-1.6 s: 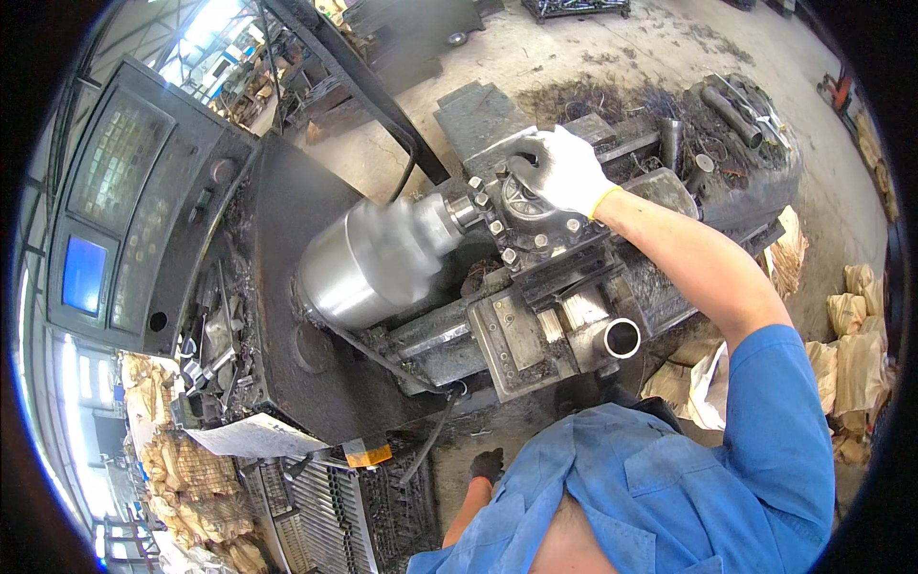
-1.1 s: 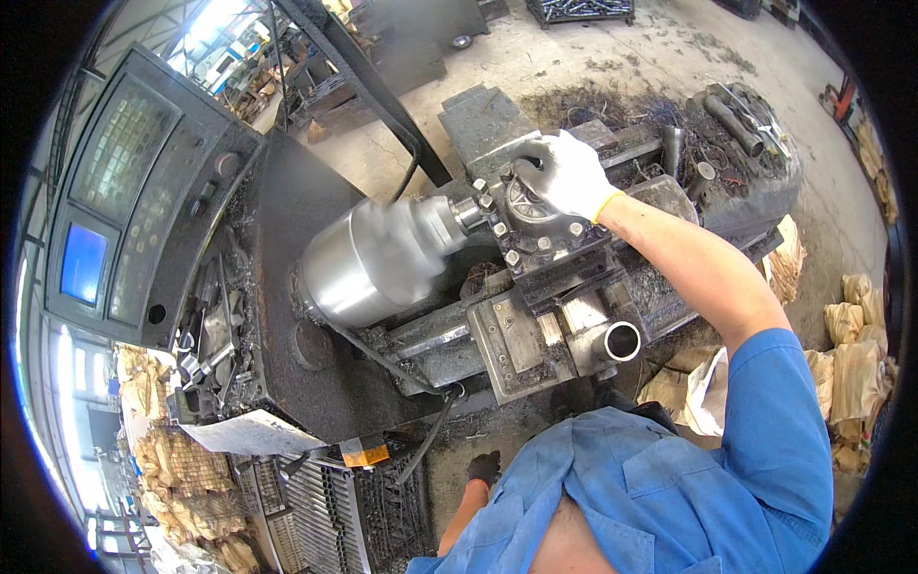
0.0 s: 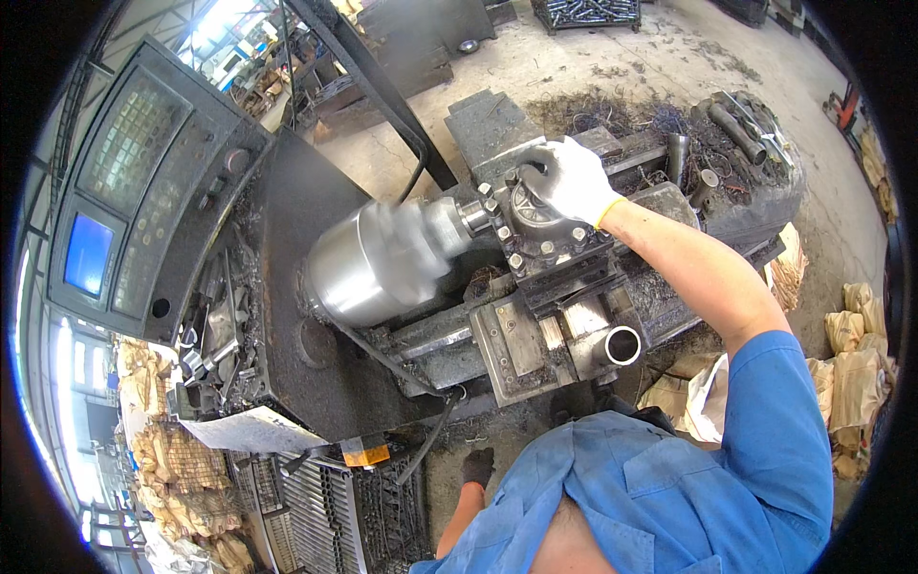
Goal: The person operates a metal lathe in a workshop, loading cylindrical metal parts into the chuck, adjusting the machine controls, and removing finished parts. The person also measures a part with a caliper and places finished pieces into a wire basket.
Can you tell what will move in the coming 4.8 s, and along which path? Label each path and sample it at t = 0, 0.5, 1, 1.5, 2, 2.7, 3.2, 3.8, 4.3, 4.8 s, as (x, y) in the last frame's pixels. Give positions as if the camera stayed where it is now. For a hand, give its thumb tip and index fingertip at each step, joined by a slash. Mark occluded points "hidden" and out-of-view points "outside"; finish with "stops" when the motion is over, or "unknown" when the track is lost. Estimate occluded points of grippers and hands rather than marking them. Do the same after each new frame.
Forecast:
left hand: (494, 449)/(490, 452) (353, 348)/(337, 342) (250, 146)/(225, 146) (231, 143)/(217, 139) (183, 254)/(171, 266) (143, 231)/(133, 237) (140, 170)/(125, 176) (157, 270)/(145, 280) (438, 293)/(438, 282) (497, 250)/(494, 233)
right hand: (525, 169)/(525, 162) (542, 164)/(538, 157) (550, 171)/(549, 164) (551, 181)/(550, 176) (569, 171)/(563, 164) (569, 170)/(564, 164) (566, 172)/(561, 166) (565, 171)/(560, 166) (549, 176)/(549, 167) (556, 178)/(556, 165)

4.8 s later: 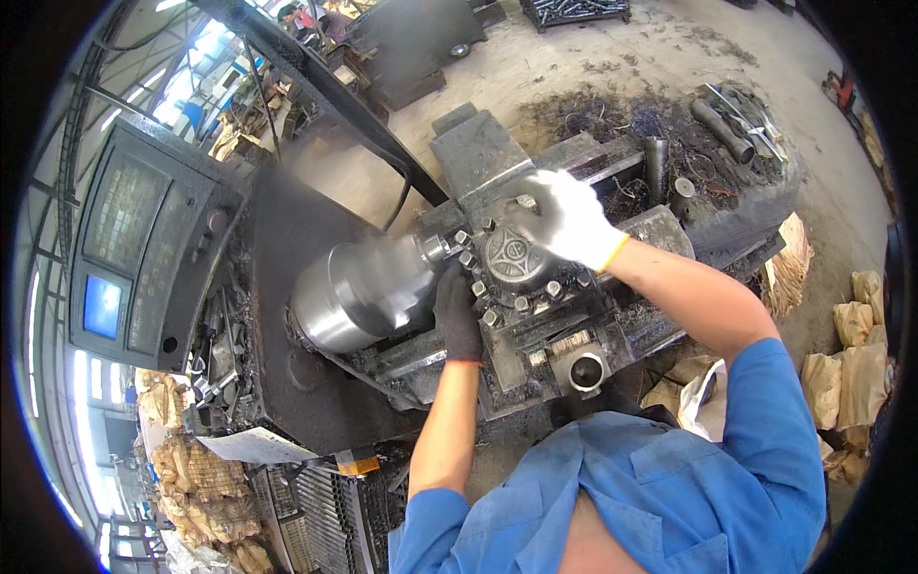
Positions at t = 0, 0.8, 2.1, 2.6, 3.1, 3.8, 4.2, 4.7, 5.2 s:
steel hex-head bolt: (681, 192) (687, 191) (465, 241) (462, 241) (458, 238) (481, 159) (474, 233) (464, 241) (463, 242)
left hand: (466, 279)/(464, 262) (478, 290)/(464, 262) (396, 302)/(369, 262) (391, 297)/(368, 263) (389, 300)/(367, 265) (389, 300)/(365, 267) (394, 299)/(369, 264) (396, 298)/(370, 260) (391, 301)/(364, 264)
right hand: (512, 211)/(512, 195) (678, 197)/(687, 185) (486, 248)/(476, 240) (478, 249)/(478, 242) (480, 243)/(475, 249) (505, 167)/(497, 171) (489, 241)/(488, 231) (486, 247)/(480, 237) (484, 245)/(481, 236)

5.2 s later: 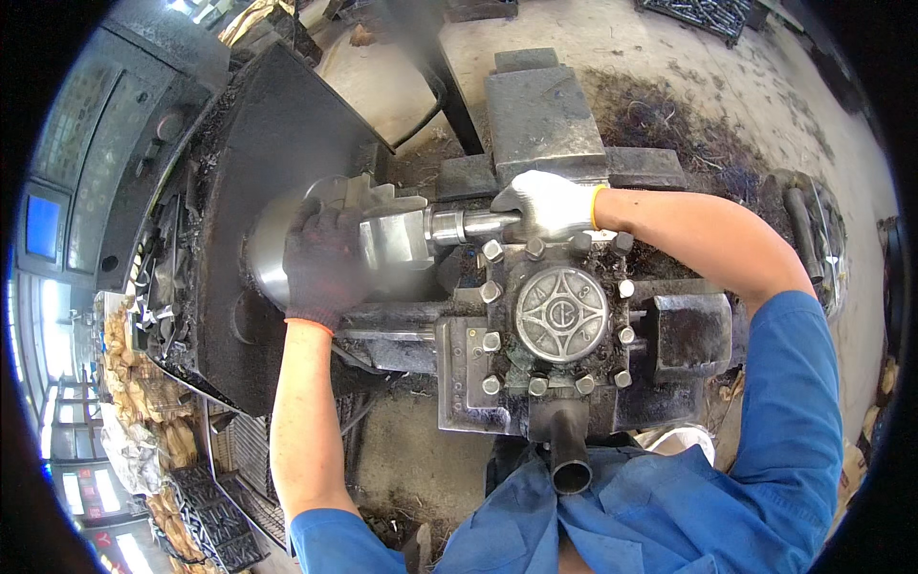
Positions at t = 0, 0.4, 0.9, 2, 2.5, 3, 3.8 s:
steel hex-head bolt: (488, 224) (485, 223) (487, 225) (578, 153) (737, 262) (747, 271) hidden
left hand: (372, 260)/(352, 207) (381, 259)/(369, 202) (372, 255)/(358, 207) (375, 251)/(359, 202) (379, 377)/(376, 369) (299, 425)/(291, 422) (338, 246)/(314, 183)
right hand: (511, 236)/(511, 221) (509, 235)/(506, 219) (505, 233)/(496, 221) (586, 175)/(585, 162) (723, 263)/(727, 248) (754, 267)/(778, 254) (667, 205)/(657, 174)

